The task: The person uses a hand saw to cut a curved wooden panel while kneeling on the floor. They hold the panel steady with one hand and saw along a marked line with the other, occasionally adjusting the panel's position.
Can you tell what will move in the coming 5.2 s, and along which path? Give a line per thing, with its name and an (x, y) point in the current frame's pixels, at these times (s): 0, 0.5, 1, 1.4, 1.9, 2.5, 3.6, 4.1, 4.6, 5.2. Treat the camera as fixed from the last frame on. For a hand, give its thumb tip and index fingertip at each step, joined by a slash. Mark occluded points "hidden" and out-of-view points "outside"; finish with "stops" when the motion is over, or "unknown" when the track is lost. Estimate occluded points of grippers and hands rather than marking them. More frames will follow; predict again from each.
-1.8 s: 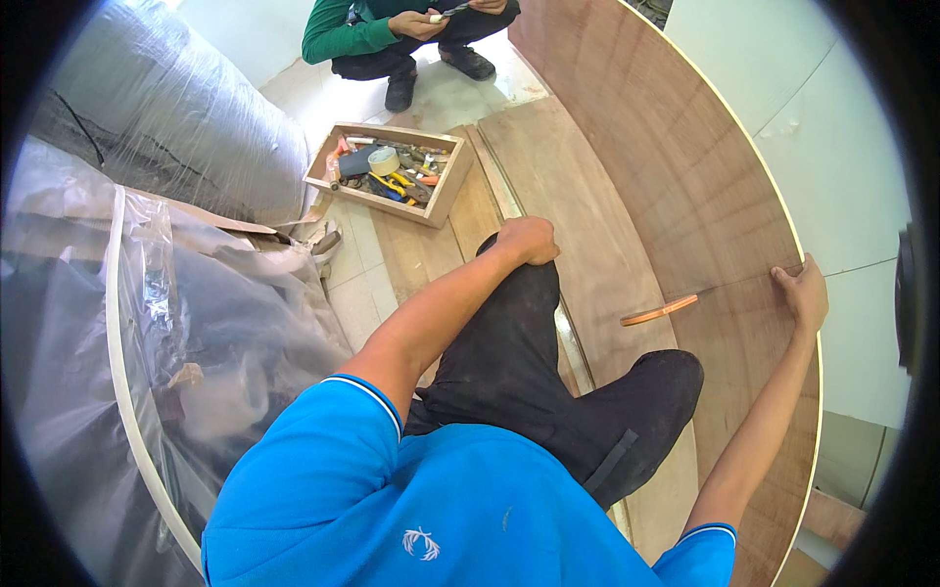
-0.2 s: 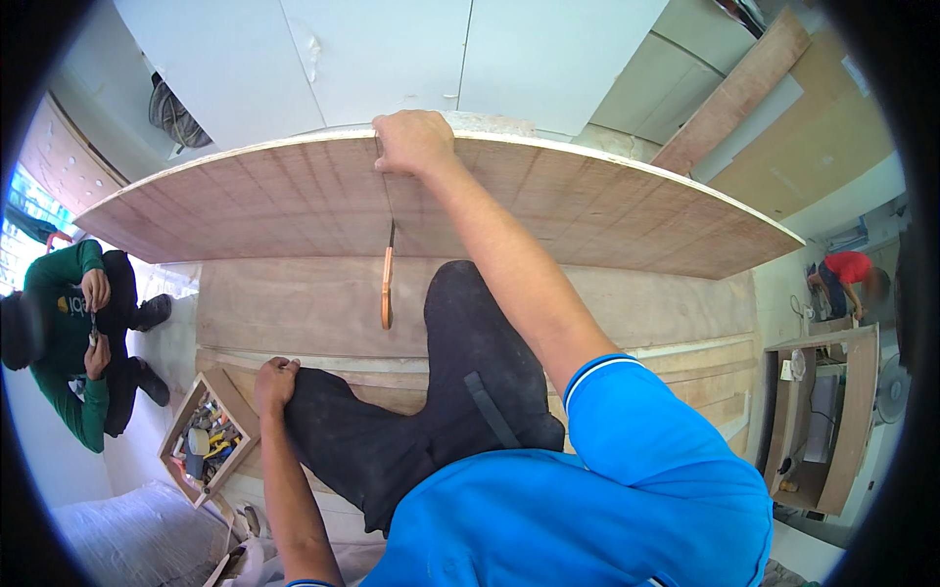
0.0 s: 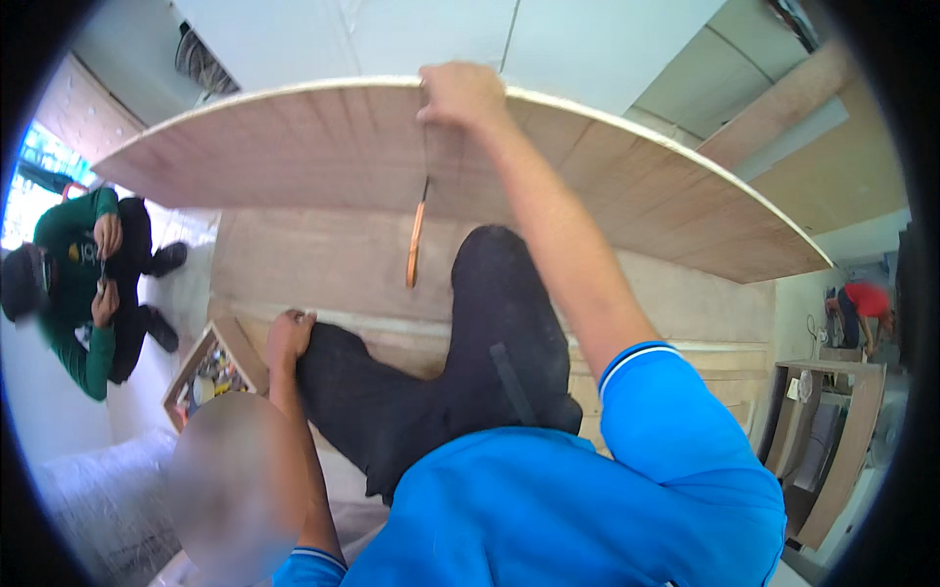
hand saw with orange handle: (419, 220) (419, 220) (417, 196) (396, 205) (375, 227) (376, 216) (375, 260) (371, 263) (379, 257) (377, 272)
large plywood panel: (448, 158) (443, 149) (444, 153) (427, 157) (434, 160) (430, 167) (442, 166) (438, 167) (442, 166) (435, 159)
left hand: (310, 317)/(299, 317) (418, 263)/(387, 231) (426, 228)/(411, 201) (425, 234)/(416, 204) (424, 259)/(413, 226) (421, 256)/(410, 214) (412, 304)/(408, 259) (408, 307)/(406, 261) (411, 305)/(406, 260) (405, 313)/(401, 268)
right hand: (423, 113)/(432, 88) (423, 104)/(435, 79) (423, 107)/(433, 80) (417, 109)/(430, 71) (418, 112)/(438, 67) (417, 110)/(439, 79) (422, 112)/(444, 79) (423, 110)/(443, 77) (424, 110)/(444, 80) (421, 106)/(439, 69)

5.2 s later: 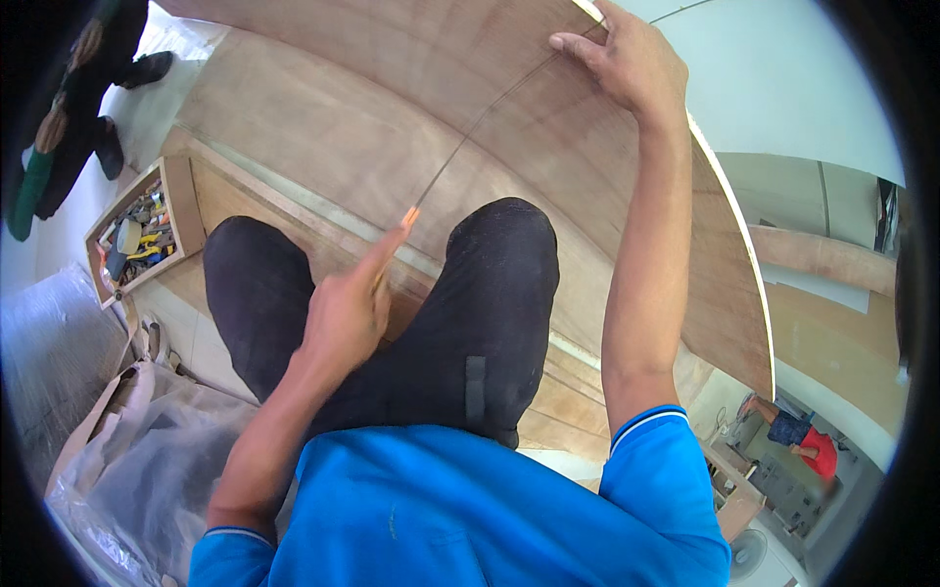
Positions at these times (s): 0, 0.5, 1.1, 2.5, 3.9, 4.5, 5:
hand saw with orange handle: (411, 217) (413, 215) (420, 204) (445, 176) (435, 167) (424, 195) (448, 169)
large plywood panel: (529, 100) (534, 101) (555, 106) (543, 98) (511, 101) (525, 98) (536, 100)
left hand: (397, 254)/(418, 201) (396, 259)/(423, 198) (398, 236)/(424, 184) (415, 227)/(438, 177) (409, 229)/(426, 184) (404, 246)/(430, 188) (419, 223)/(445, 169)

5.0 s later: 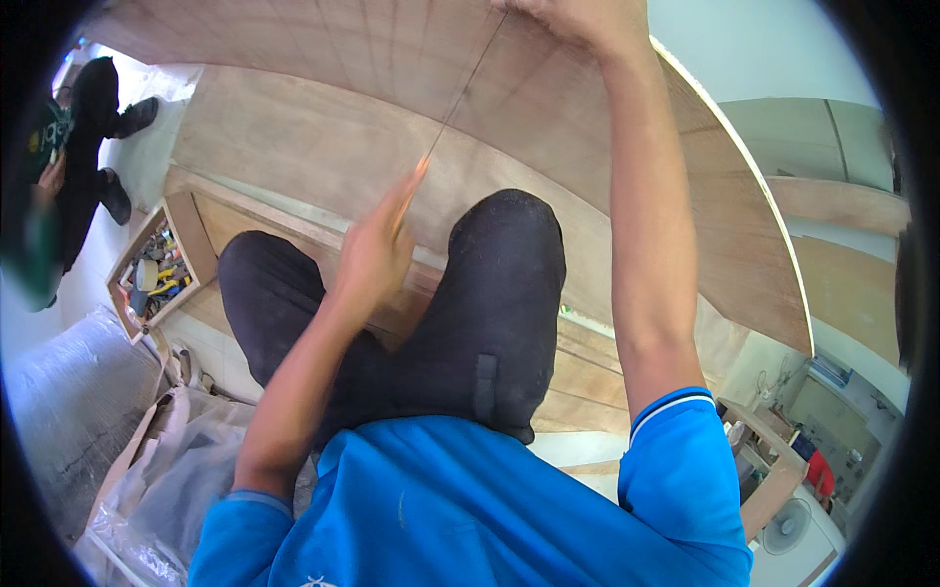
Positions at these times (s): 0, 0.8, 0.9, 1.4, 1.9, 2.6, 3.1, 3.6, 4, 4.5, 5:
hand saw with orange handle: (423, 164) (432, 102) (445, 112) (440, 108) (441, 107) (409, 188) (419, 154) (415, 195) (434, 140) (435, 130) (443, 129)
large plywood panel: (496, 76) (477, 48) (495, 56) (493, 65) (492, 67) (501, 75) (485, 72) (498, 78) (486, 77) (482, 78) (490, 75)
left hand: (405, 224)/(418, 166) (414, 158)/(428, 111) (425, 164)/(439, 116) (425, 171)/(439, 126) (429, 154)/(437, 108) (392, 244)/(405, 186) (408, 210)/(410, 166) (410, 230)/(410, 196) (428, 187)/(429, 153) (430, 178)/(429, 143) (432, 178)/(432, 140)

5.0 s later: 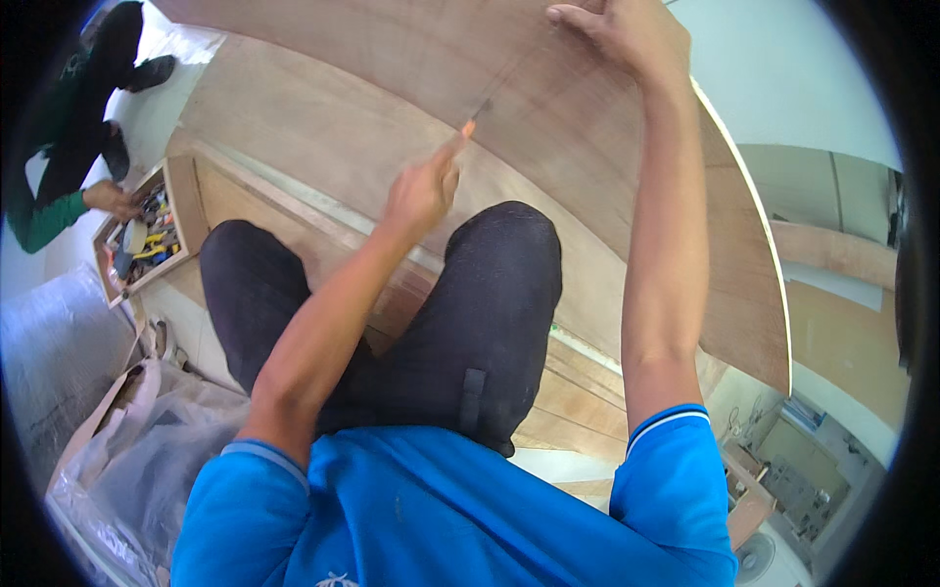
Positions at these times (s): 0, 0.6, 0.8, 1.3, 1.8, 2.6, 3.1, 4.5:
hand saw with orange handle: (467, 131) (435, 191) (449, 148) (443, 172) (431, 196) (461, 138) (457, 129) (445, 145)
left hand: (448, 178)/(454, 140) (419, 229)/(431, 185) (433, 184)/(442, 146) (426, 203)/(435, 166) (414, 227)/(427, 184) (441, 186)/(451, 150) (438, 175)/(445, 139) (421, 194)/(431, 156)
right hand: (554, 9)/outside (573, 7)/outside (569, 0)/outside (561, 5)/outside (568, 7)/outside (563, 6)/outside (553, 2)/outside outside

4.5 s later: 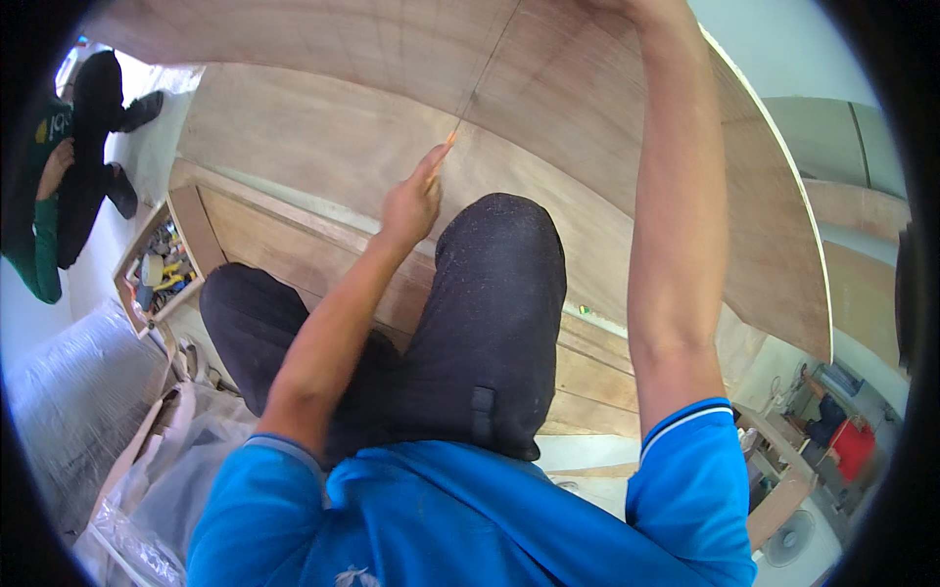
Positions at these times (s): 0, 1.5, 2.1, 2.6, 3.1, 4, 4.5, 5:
hand saw with orange handle: (449, 139) (456, 133) (436, 190) (449, 147) (447, 148) (443, 149) (447, 147) (434, 170)
large plywood panel: (502, 66) (516, 72) (523, 95) (510, 113) (591, 195) (472, 112) (477, 117) (462, 140)
left hand: (431, 193)/(436, 153) (438, 183)/(444, 145) (413, 235)/(423, 187) (441, 196)/(441, 152) (412, 217)/(414, 181) (443, 189)/(439, 151) (438, 194)/(439, 155) (408, 221)/(417, 183)
right hand: outside outside (521, 10)/outside (485, 43)/(531, 21) (441, 108)/(448, 96) (473, 51)/(518, 25) (477, 42)/(535, 14) (463, 40)/(529, 3)

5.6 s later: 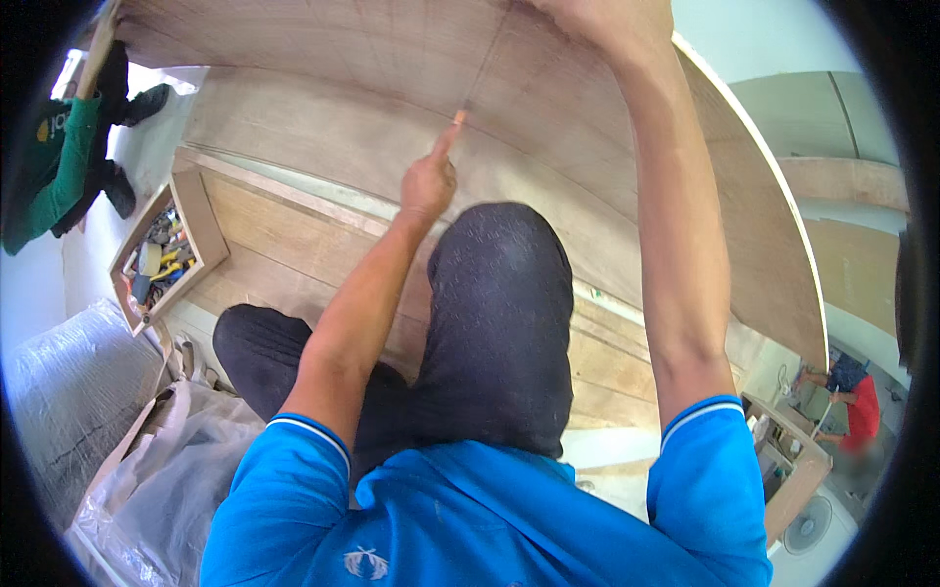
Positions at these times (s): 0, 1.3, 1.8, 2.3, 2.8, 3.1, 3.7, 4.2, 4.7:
hand saw with orange handle: (460, 117) (431, 225) (431, 201) (428, 207) (430, 209) (457, 123) (463, 123) (458, 116) (449, 139)
large plywood panel: (502, 66) (527, 77) (520, 81) (516, 81) (519, 80) (500, 71) (511, 67) stops
left hand: (441, 168)/(448, 130) (418, 263)/(431, 211) (413, 259)/(426, 206) (413, 255)/(429, 201) (415, 257)/(428, 205) (443, 175)/(455, 132) (451, 168)/(458, 127) (445, 160)/(454, 122) (437, 190)/(445, 152)

